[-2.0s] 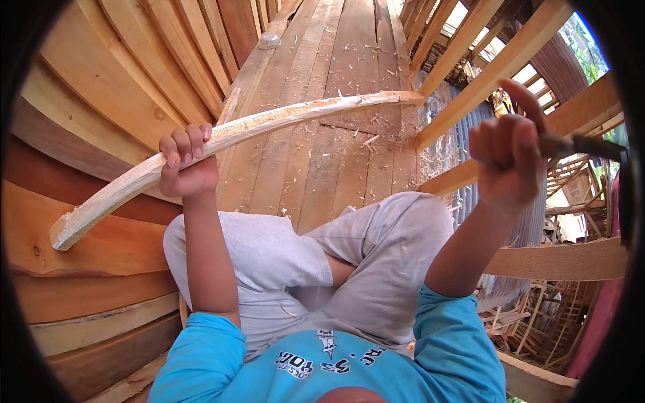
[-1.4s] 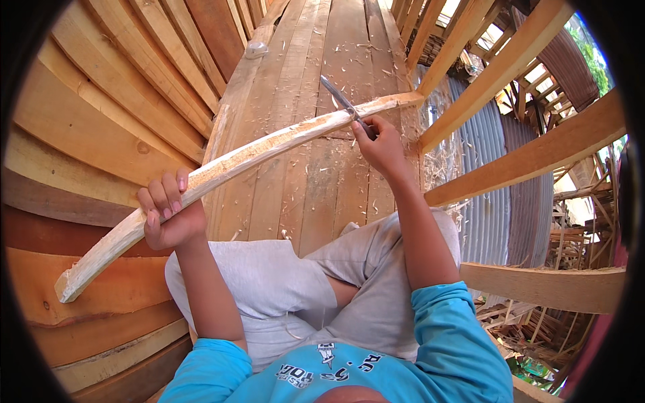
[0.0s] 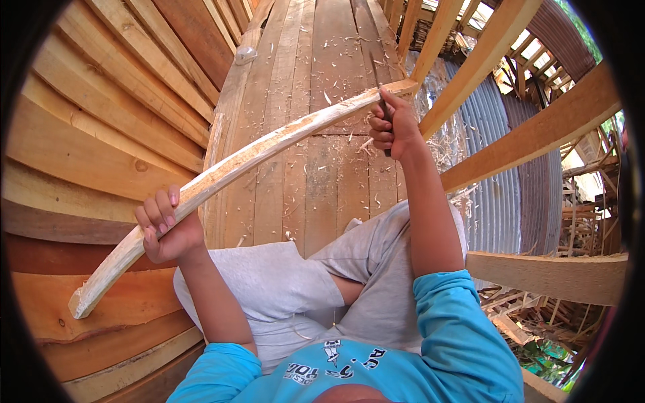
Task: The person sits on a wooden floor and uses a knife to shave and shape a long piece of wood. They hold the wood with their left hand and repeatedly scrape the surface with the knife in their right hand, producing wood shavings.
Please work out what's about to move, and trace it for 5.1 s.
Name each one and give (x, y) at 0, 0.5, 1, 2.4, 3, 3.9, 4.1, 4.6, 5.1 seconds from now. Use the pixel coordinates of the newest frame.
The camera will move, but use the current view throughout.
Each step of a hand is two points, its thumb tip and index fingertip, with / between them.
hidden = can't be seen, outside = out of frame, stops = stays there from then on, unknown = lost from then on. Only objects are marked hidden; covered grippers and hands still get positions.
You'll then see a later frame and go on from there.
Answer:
knife with dark handle: (382, 101) (429, 90) (425, 126) hidden (448, 123) (450, 131) (452, 129) (388, 143) (409, 153)
right hand: (382, 89)/(385, 116) (429, 104)/(440, 119) (435, 139)/(437, 146) (426, 141)/(448, 153) (444, 138)/(450, 143) (437, 140)/(448, 143) (440, 138)/(450, 141) (397, 160)/(401, 163) (393, 168)/(394, 168)

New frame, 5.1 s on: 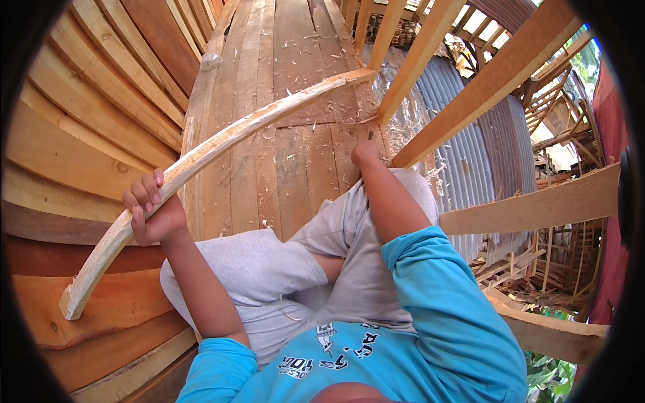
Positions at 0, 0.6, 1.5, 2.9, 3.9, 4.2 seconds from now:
knife with dark handle: (370, 136) (367, 117) (368, 106) (335, 114) (369, 104) (376, 108)
right hand: (357, 152)/(358, 152) (355, 141)/(357, 140) (362, 126)/(365, 127) (348, 124)/(355, 123) (361, 123)/(367, 123) (371, 125)/(372, 127)

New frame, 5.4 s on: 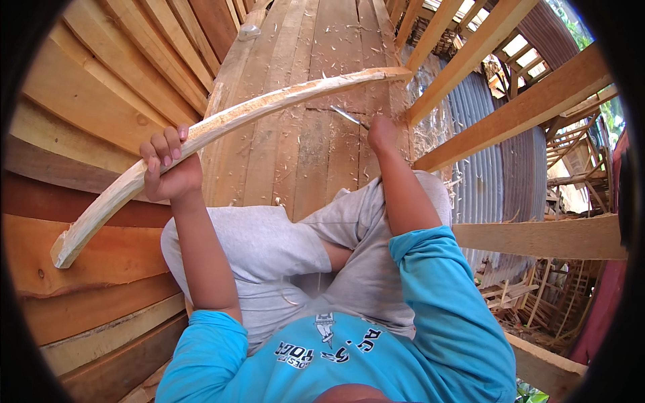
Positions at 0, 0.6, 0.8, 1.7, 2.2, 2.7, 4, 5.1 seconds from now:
knife with dark handle: (354, 120) (378, 81) (317, 93) (287, 100) (352, 82) (310, 91) (292, 96) (369, 79)
left hand: (154, 161)/(155, 167) (151, 164)/(155, 171) (151, 165)/(154, 172) (148, 169)/(150, 177) (154, 168)/(156, 174) (151, 168)/(155, 177) (148, 171)/(152, 180) (155, 168)/(159, 173)
right hand: (369, 136)/(370, 131) (383, 103)/(388, 106) (331, 110)/(336, 109) (319, 99)/(319, 119) (373, 93)/(370, 109) (338, 98)/(336, 118) (332, 93)/(333, 112) (380, 89)/(378, 107)

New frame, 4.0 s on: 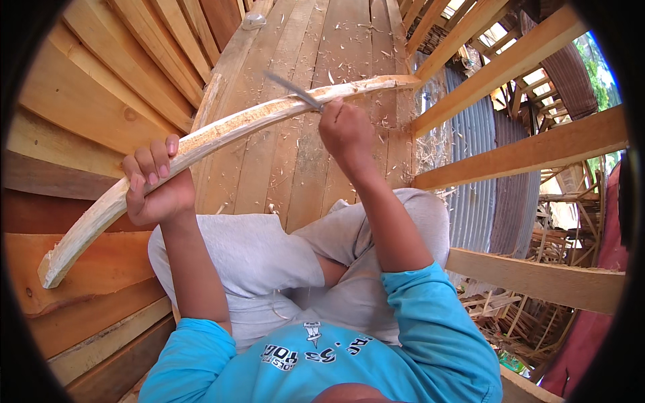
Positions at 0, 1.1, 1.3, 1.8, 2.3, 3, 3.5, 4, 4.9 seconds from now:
knife with dark handle: (303, 96) (384, 85) (355, 85) (347, 89) (312, 87) (354, 86) (319, 90) (365, 84) (347, 87)
right hand: (348, 99)/(345, 119) (395, 97)/(389, 116) (371, 98)/(369, 116) (369, 91)/(364, 108) (346, 94)/(345, 115) (367, 88)/(365, 107) (366, 89)/(364, 109) (382, 88)/(378, 107) (369, 96)/(364, 116)

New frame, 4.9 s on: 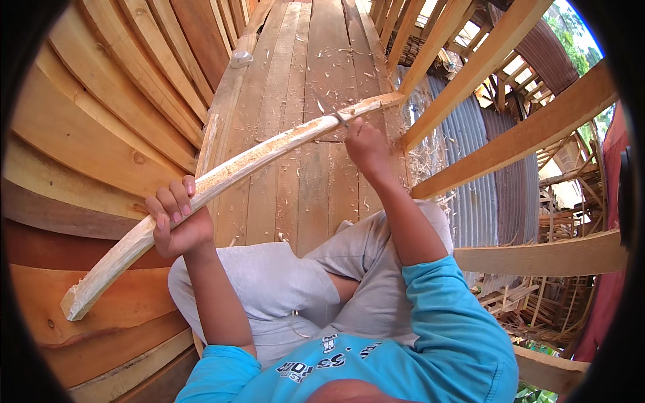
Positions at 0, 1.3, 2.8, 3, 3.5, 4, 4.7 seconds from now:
long pale wooden stick: (226, 174) (244, 166) stops
knife with dark handle: (337, 115) (377, 108) (334, 121) (385, 106) (340, 110) (380, 106) (382, 107)
left hand: (163, 217)/(165, 222) (219, 188)/(220, 182) (211, 191)/(210, 190) stops
right hand: (358, 121)/(356, 140) (387, 111)/(383, 126) (371, 112)/(370, 126) (394, 113)/(389, 127) (368, 115)/(370, 125) (390, 112)/(386, 124) (385, 114)/(381, 126)

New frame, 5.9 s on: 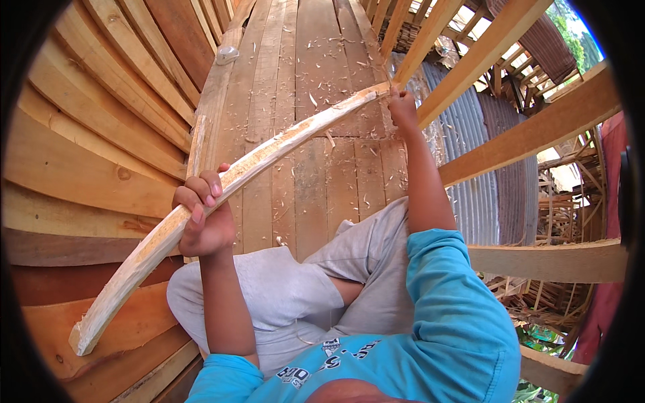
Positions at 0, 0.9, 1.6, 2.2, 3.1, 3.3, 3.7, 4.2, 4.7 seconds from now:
long pale wooden stick: (224, 182) (192, 198) (200, 200) (199, 200) (204, 197) stops
knife with dark handle: (392, 87) (347, 80) (305, 123) (304, 118) (342, 107) (331, 110) (343, 107) (348, 107) (351, 106)
right hand: (395, 87)/(395, 96) (357, 99)/(356, 103) (332, 121)/(333, 143) (337, 118)/(339, 133) (357, 108)/(356, 124) (353, 113)/(352, 130) (364, 109)/(361, 126) stops

